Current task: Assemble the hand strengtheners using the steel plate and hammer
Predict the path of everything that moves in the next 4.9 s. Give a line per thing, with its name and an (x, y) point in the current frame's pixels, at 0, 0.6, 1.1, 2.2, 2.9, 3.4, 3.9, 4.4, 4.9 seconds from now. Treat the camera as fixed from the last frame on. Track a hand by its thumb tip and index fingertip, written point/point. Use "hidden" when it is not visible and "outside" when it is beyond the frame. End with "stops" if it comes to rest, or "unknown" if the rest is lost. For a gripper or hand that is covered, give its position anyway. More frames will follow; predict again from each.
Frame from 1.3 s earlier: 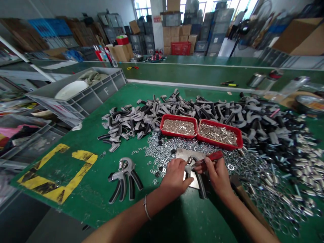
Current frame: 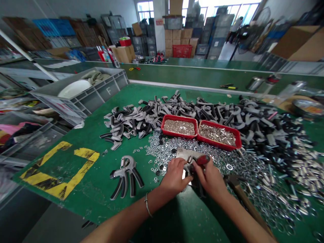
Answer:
red-handled screwdriver: (202, 161) (216, 160) (193, 159) (209, 155) stops
left hand: (192, 178)/(189, 164) (192, 176)/(189, 165) (190, 176)/(189, 166) (171, 125)/(171, 126) (165, 131)/(165, 131) (176, 162)/(176, 162) (193, 166)/(191, 166) (192, 167)/(191, 167) (189, 171)/(194, 168)
right hand: (195, 162)/(199, 161) (207, 160)/(210, 161) (191, 162)/(192, 161) (188, 130)/(188, 131) (199, 153)/(199, 155) (196, 168)/(192, 169) (196, 171)/(194, 172) (207, 179)/(201, 169) (250, 214)/(249, 206)

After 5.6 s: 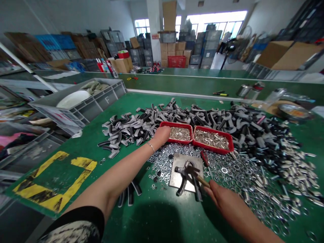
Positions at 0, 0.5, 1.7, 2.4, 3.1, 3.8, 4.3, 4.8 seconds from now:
wooden-handled claw hammer: (204, 182) (220, 185) (223, 190) (207, 169) (208, 182) (219, 216) (222, 222) (222, 222)
gray and black hand strengthener: (187, 177) (187, 177) (189, 175) (188, 176) (187, 176) (121, 184) stops
gray and black T-shaped grip handle: hidden hidden hidden hidden (112, 155) (112, 155) (134, 174) (163, 198)
left hand: (167, 133)/(168, 133) (180, 142)/(182, 141) (191, 162)/(190, 163) (182, 173)/(183, 169) (178, 176)/(176, 172) (108, 156)/(112, 152) unknown
right hand: (209, 191)/(211, 196) (218, 192)/(219, 203) (218, 196)/(217, 204) (208, 172)/(208, 179) (212, 191)/(213, 200) (218, 206)/(223, 216) (319, 209)/(315, 208) (259, 213)/(250, 199)

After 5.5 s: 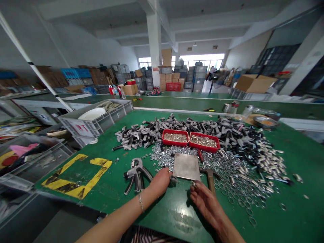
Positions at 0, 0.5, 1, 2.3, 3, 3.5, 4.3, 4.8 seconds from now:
gray and black T-shaped grip handle: (172, 179) (159, 192) (158, 205) (188, 185) (186, 191) (191, 183) (186, 181) (188, 171)
steel coil spring: (194, 184) (181, 198) (183, 213) (206, 188) (183, 178) (188, 176) (182, 172) (184, 165)
left hand: (169, 175)/(171, 178) (176, 196)/(176, 195) (173, 215)/(175, 212) (189, 191)/(189, 180) (191, 182)/(192, 187) (195, 177)/(197, 181) (188, 172)/(189, 173) (191, 161)/(191, 169)
right hand: (196, 185)/(195, 184) (182, 197)/(182, 201) (181, 212)/(181, 211) (205, 187)/(204, 186) (237, 213)/(234, 212) (217, 189)/(213, 188) (194, 191)/(189, 179) (238, 156)/(241, 155)

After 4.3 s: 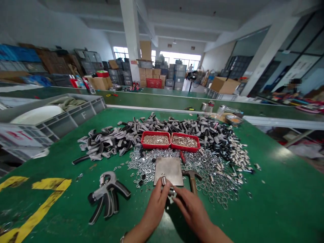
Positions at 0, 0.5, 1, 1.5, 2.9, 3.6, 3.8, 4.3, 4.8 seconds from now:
wooden-handled claw hammer: (194, 191) (194, 191) (194, 191) (194, 191) (194, 191) (194, 191) (194, 191) (196, 187) (197, 184)
gray and black T-shaped grip handle: (168, 192) (170, 177) (172, 181) (167, 193) (171, 205) (179, 201) (173, 177) (166, 169) (166, 169)
steel coil spring: (164, 180) (166, 169) (164, 171) (161, 180) (168, 189) (176, 194) (175, 166) stops
adjustment screw with black knob: hidden hidden (182, 178) (176, 195) (178, 204) (184, 202) (173, 184) (169, 175) (169, 175)
left hand: (169, 183)/(171, 182) (172, 169)/(173, 176) (169, 171)/(173, 175) (167, 183)/(170, 186) (171, 192)/(174, 192) (181, 193)/(184, 196) (177, 172)/(176, 172) (183, 141)/(182, 139) (181, 139)/(183, 140)
right hand: (176, 204)/(170, 191) (215, 153)/(217, 152) (187, 179)/(187, 174) (177, 202)/(175, 198) (176, 213)/(179, 212) (184, 203)/(182, 211) (185, 195)/(182, 198) unknown

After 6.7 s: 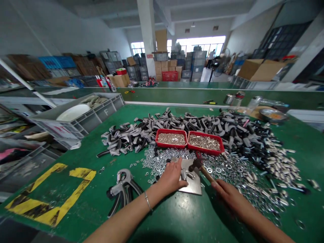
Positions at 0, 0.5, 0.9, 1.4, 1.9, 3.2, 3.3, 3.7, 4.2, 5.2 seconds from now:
wooden-handled claw hammer: (209, 178) (215, 185) (215, 185) (215, 185) (215, 185) (215, 185) (215, 185) (215, 185) (215, 185) (213, 176)
gray and black T-shaped grip handle: (182, 173) (180, 176) (186, 185) (197, 202) outside (187, 186) (185, 183) (184, 180) stops
gray and black hooked grip handle: hidden hidden hidden (188, 119) outside (178, 178) (178, 175) (179, 170) stops
steel coil spring: (190, 175) (190, 177) (192, 184) (195, 198) (200, 221) hidden hidden hidden hidden hidden
adjustment screw with black knob: (184, 183) (184, 184) hidden hidden hidden (195, 186) (194, 183) stops
left hand: (188, 188)/(183, 160) (177, 131)/(180, 131) (196, 128)/(197, 129) (187, 131)/(188, 119) (184, 223)/(188, 227) (191, 185)/(184, 174) (189, 176)/(183, 170) (196, 141)/(195, 142) (195, 141)/(195, 143) (184, 161)/(183, 162)
right hand: (213, 182)/(212, 189) (192, 178)/(191, 177) unknown

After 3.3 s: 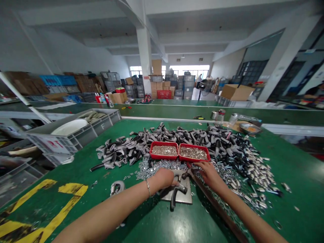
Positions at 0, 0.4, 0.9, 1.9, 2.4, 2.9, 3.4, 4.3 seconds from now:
wooden-handled claw hammer: (208, 195) (208, 195) (208, 195) (203, 185) (201, 180) (189, 186) (220, 194) (219, 199)
gray and black T-shaped grip handle: (176, 191) (175, 188) (175, 188) (175, 188) (176, 189) (173, 192) (170, 183) (171, 188)
gray and black hooked grip handle: (170, 184) (170, 178) (170, 178) (171, 176) (173, 174) (186, 189) (180, 188) (181, 189)
adjustment screw with black knob: (185, 190) (184, 189) (184, 189) (184, 189) (185, 190) hidden hidden (164, 181)
left hand: (180, 183)/(174, 178) (186, 151)/(185, 152) (185, 151)/(185, 153) (175, 169)/(174, 170) (175, 176)/(173, 178) (177, 191)/(170, 169) (174, 182)/(168, 169) (162, 152)/(162, 153)
right hand: (201, 167)/(195, 164) (189, 151)/(191, 152) (191, 156)/(190, 157) (181, 172)/(180, 171) (198, 180)/(199, 182) (192, 185)/(191, 185) (215, 190)/(216, 192) (186, 159)/(187, 159)

